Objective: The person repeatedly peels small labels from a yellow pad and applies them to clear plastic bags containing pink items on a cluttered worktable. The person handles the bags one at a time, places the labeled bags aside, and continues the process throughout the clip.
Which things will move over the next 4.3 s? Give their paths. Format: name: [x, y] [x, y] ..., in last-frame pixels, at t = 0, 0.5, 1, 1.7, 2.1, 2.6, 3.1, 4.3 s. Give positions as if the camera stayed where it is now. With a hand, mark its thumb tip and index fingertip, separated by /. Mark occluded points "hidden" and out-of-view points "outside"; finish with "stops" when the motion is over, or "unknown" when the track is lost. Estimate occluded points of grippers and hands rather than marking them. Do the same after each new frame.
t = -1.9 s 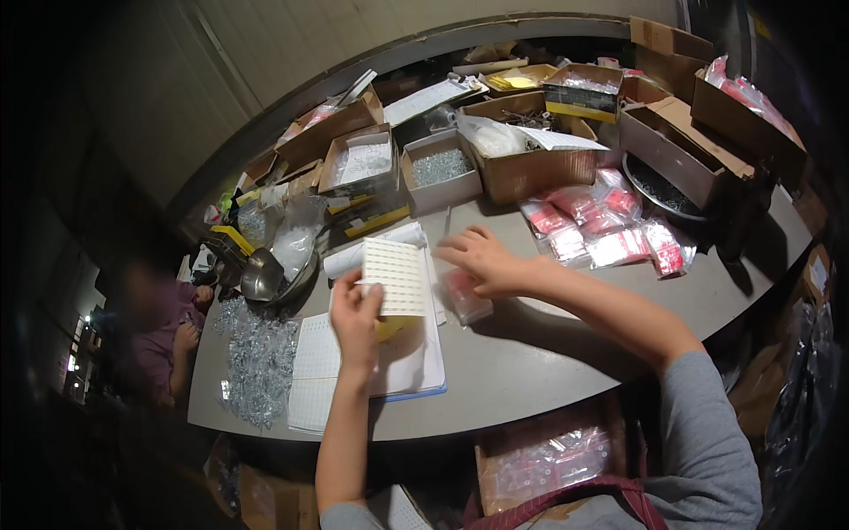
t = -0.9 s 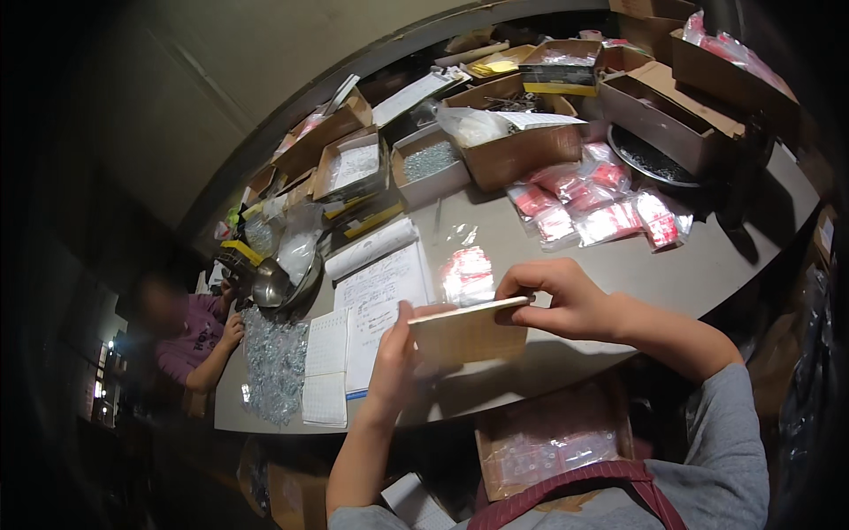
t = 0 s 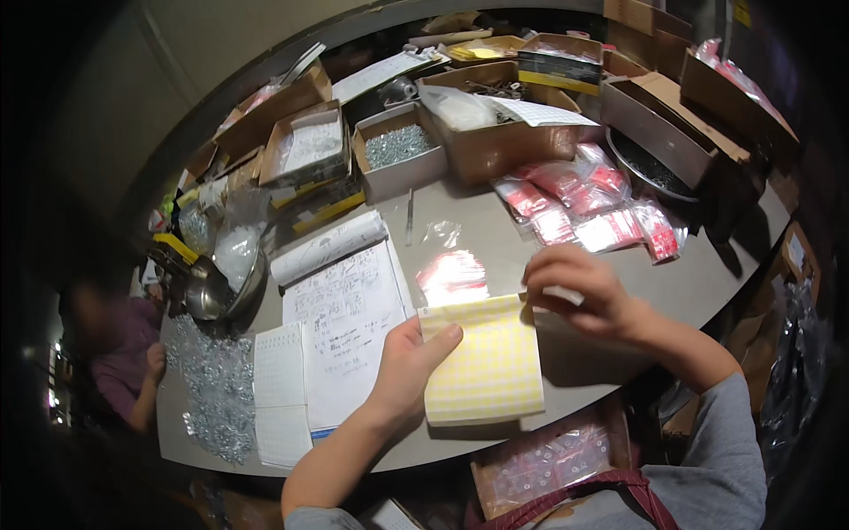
yellow label sheet: [483, 360] [500, 382] [501, 387] [497, 391] [495, 388] [504, 395] [517, 418] [520, 434]
small clear zip bag: [443, 235] [448, 227] [514, 261] stops
small clear zip bag: hidden hidden hidden hidden [427, 239] [543, 289] [543, 289] [547, 282]
left hand: [462, 330]/[471, 318] [485, 353]/[483, 339] [480, 359]/[481, 342] [481, 367]/[478, 354] [473, 363]/[468, 353] [484, 361]/[481, 353] [484, 382]/[499, 364] [484, 368]/[485, 384]
right hand: [542, 301]/[538, 283] [460, 226]/[461, 219] [520, 252]/[525, 247] [398, 216]/[391, 207] [424, 218]/[427, 208] [533, 358]/[517, 334] [488, 370]/[481, 351] [549, 282]/[547, 271]

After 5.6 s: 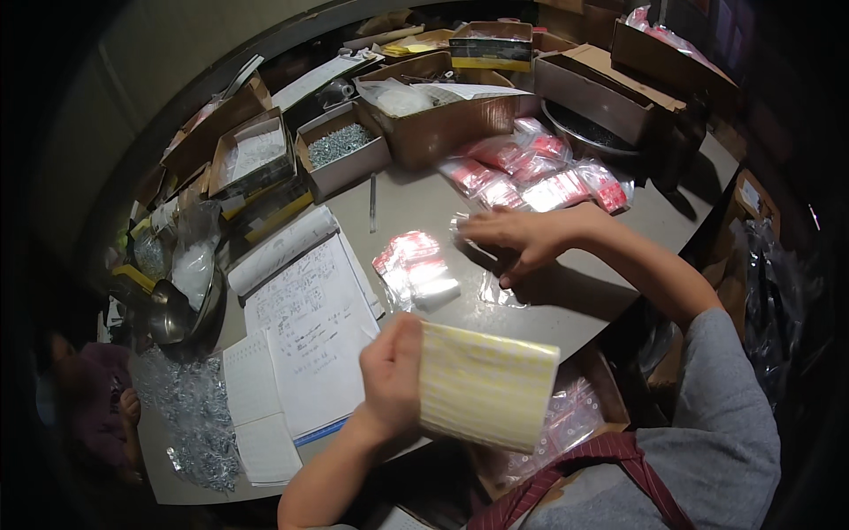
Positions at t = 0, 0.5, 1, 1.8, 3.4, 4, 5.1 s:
yellow label sheet: [487, 387] [347, 403] [448, 368] [471, 395] [491, 389] [490, 380] [497, 387]
small clear zip bag: [501, 289] [533, 377] hidden hidden hidden hidden hidden
left hand: [410, 325]/[430, 345] [327, 311]/[361, 320] [384, 309]/[392, 329] [420, 333]/[416, 336] [465, 352]/[462, 341] [460, 346]/[457, 340] [463, 350]/[464, 339]
right hand: [503, 283]/[458, 239] [588, 412]/[568, 425] [549, 351]/[525, 335] [470, 371]/[445, 378] [471, 302]/[450, 284] [505, 296]/[485, 259] [511, 347]/[486, 325]

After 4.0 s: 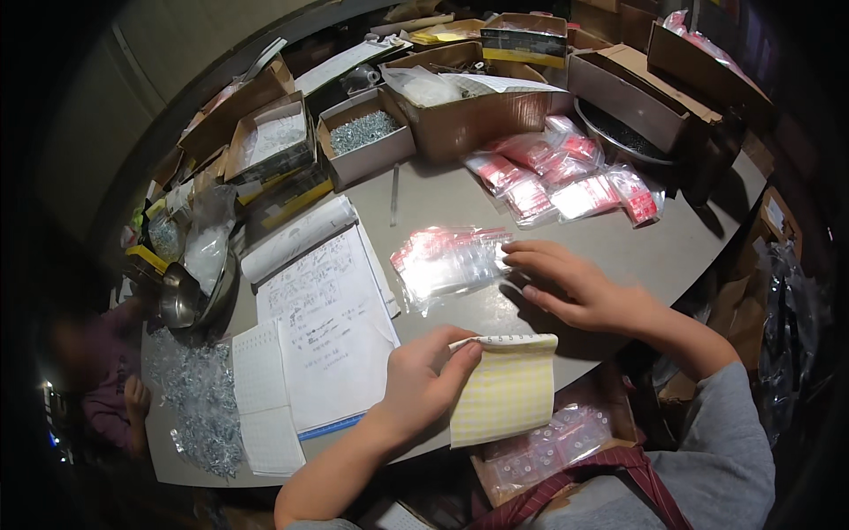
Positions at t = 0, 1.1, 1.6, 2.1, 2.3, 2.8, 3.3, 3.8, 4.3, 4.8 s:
small clear zip bag: hidden hidden hidden hidden hidden [504, 250] [556, 262] hidden hidden hidden
small clear zip bag: hidden hidden hidden hidden hidden hidden hidden hidden [497, 258] [544, 282]
left hand: [478, 351]/[474, 344] [480, 356]/[481, 344] [476, 350]/[477, 339] [472, 343]/[477, 342] [476, 344]/[479, 342] [484, 351]/[483, 345] [478, 347]/[480, 337] [468, 344]/[474, 342] [467, 336]/[479, 328] [473, 342]/[473, 342]
right hand: [528, 302]/[510, 262] [529, 356]/[506, 332] [528, 350]/[511, 323] [531, 321]/[517, 312] [516, 216]/[517, 208] [508, 255]/[508, 241] [558, 264]/[560, 240] [561, 304]/[550, 292] [508, 256]/[501, 243] [558, 285]/[547, 266]

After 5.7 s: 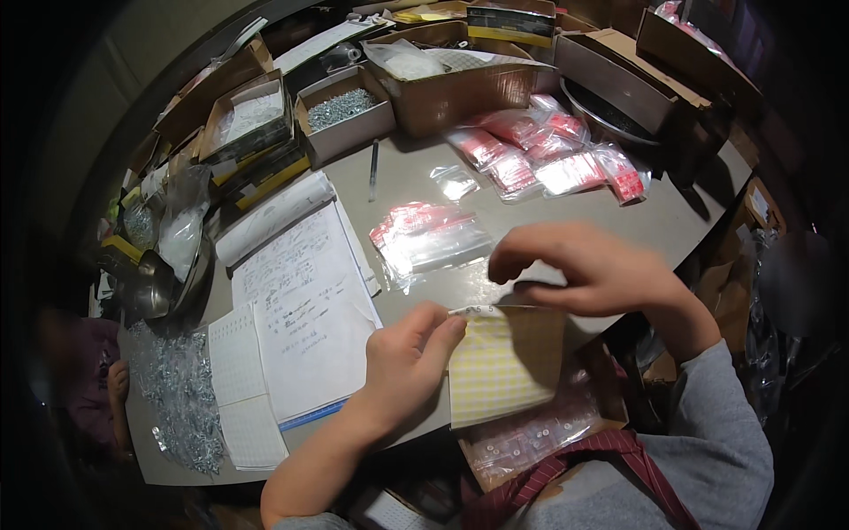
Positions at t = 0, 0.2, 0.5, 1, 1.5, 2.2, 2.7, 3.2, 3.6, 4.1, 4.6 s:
yellow label sheet: [505, 364] [502, 371] [500, 370] [495, 370] [496, 371] [526, 342] [526, 354] [501, 358] [496, 380] [512, 382] [512, 372]
small clear zip bag: hidden hidden hidden hidden [488, 234] [486, 234] [499, 247] [496, 238] [496, 238] [496, 238] [509, 239]
left hand: [456, 324]/[449, 332] [463, 328]/[456, 331] [457, 323]/[452, 332] [458, 314]/[451, 328] [460, 318]/[453, 329] [468, 332]/[466, 329] [456, 334]/[464, 315] [438, 317]/[440, 307] [459, 326]/[454, 326] [449, 319]/[459, 338] [460, 322]/[458, 332]
right hand: [533, 301]/[507, 279] [522, 322]/[487, 299] [515, 329]/[490, 302] [486, 239]/[488, 226] [547, 272]/[556, 255] [495, 230]/[484, 212] [539, 271]/[538, 244] [586, 306]/[582, 289] [479, 331]/[476, 308] [502, 317]/[491, 302] [512, 236]/[519, 220]

